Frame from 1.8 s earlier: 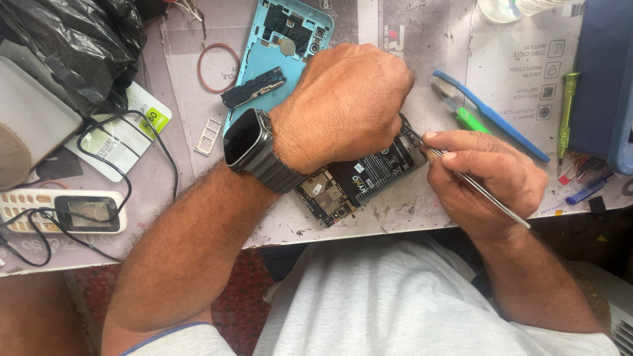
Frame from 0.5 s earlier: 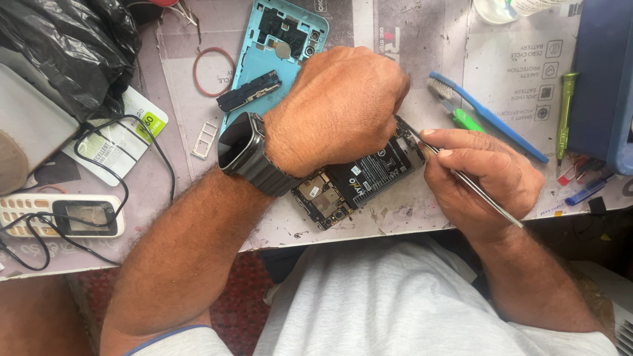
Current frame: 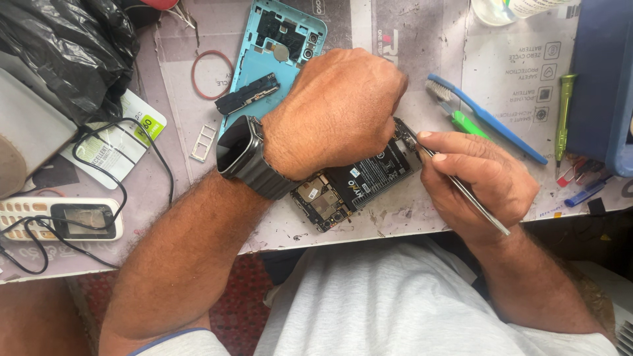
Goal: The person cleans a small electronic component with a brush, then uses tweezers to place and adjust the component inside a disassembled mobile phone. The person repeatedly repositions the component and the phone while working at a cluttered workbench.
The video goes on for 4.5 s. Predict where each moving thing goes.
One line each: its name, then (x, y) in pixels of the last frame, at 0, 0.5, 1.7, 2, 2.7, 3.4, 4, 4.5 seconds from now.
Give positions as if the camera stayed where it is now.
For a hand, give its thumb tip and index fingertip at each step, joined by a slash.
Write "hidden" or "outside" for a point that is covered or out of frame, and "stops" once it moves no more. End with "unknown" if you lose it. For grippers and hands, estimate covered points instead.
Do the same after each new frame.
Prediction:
metal tweezers: (460, 185) (462, 187) (469, 190) (482, 187) (474, 183) (477, 176) stops
right hand: (421, 148)/(444, 158) (422, 151)/(446, 159) (430, 155)/(459, 163) (439, 156)/(475, 159) (432, 151)/(462, 156) (437, 147)/(464, 146) stops

